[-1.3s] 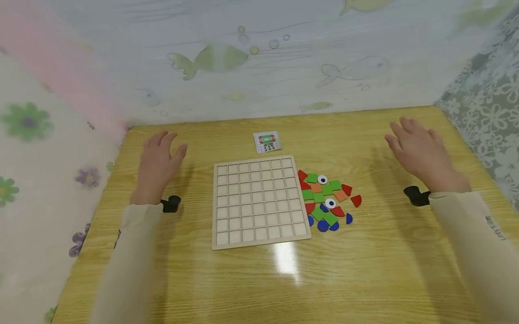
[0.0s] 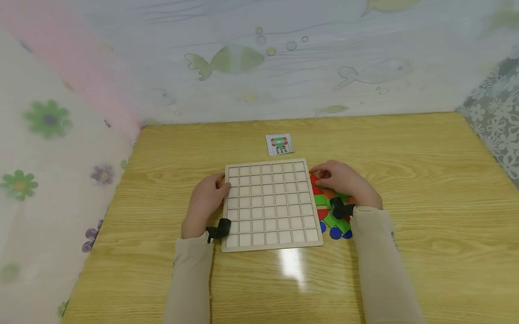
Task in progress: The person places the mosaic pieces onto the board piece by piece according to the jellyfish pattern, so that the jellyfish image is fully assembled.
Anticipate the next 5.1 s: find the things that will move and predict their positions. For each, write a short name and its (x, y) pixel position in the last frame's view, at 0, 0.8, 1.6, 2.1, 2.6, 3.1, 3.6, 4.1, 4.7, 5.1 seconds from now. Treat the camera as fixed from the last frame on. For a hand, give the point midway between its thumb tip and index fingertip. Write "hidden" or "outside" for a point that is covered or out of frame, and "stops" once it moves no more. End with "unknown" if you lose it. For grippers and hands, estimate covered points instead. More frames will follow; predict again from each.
red quarter-circle mosaic piece: (314, 179) (319, 174) (319, 165) (292, 160) (257, 174) (244, 179) stops
right hand: (312, 177) (313, 176) (311, 166) (286, 160) (256, 171) (243, 176) (243, 178) (249, 174) (279, 172) (304, 165)

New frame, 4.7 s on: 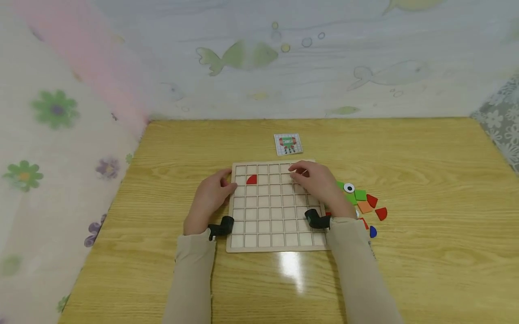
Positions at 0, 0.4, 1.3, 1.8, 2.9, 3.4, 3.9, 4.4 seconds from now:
green square mosaic piece: (340, 185) (339, 185) (337, 184) (335, 181) (303, 172) (293, 175) (275, 176) (269, 177)
right hand: (288, 173) (314, 166) (332, 183) (329, 181) (298, 168) (288, 171) (271, 172) (267, 175)

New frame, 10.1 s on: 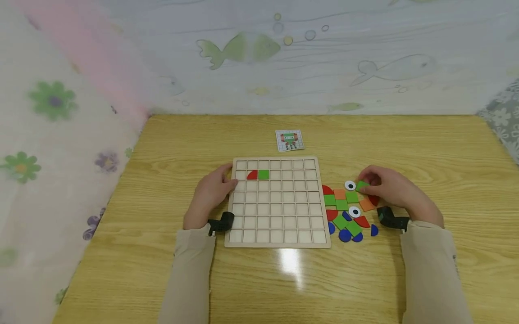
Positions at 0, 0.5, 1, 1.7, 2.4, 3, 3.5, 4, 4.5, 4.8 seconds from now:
green square mosaic piece: (362, 186) (347, 180) (323, 174) (291, 173) (280, 173) (275, 174) stops
right hand: (356, 186) (342, 176) (316, 171) (286, 170) (279, 169) (275, 172) (273, 171) (279, 178) (301, 183) (321, 184)

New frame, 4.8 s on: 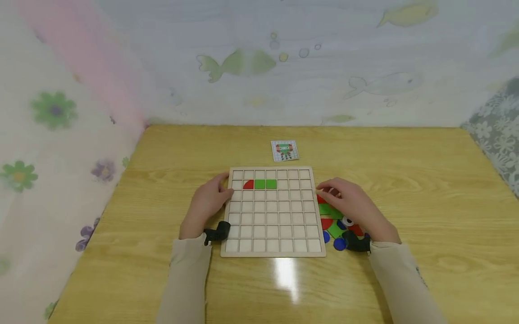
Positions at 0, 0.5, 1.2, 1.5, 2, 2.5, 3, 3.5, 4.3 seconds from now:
green square mosaic piece: (346, 204) (346, 204) (345, 206) (346, 206) (345, 203) (341, 200) (323, 189) (305, 183) (290, 181)
right hand: (315, 192) (342, 196) (342, 203) (341, 205) (340, 204) (334, 198) (319, 186) (300, 180) (287, 179)

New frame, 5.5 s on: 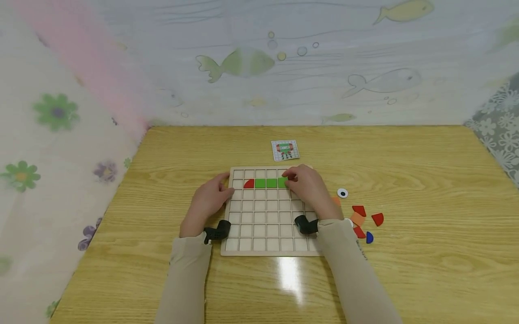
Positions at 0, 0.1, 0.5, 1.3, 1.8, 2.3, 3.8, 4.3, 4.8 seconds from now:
red quarter-circle mosaic piece: (359, 211) (359, 211) (359, 211) (359, 211) (359, 211) (359, 211) (359, 199) (340, 190) (323, 183)
right hand: (282, 180) (282, 180) (282, 178) (301, 178) (321, 184) (341, 192) (351, 200) (333, 194) (315, 186)

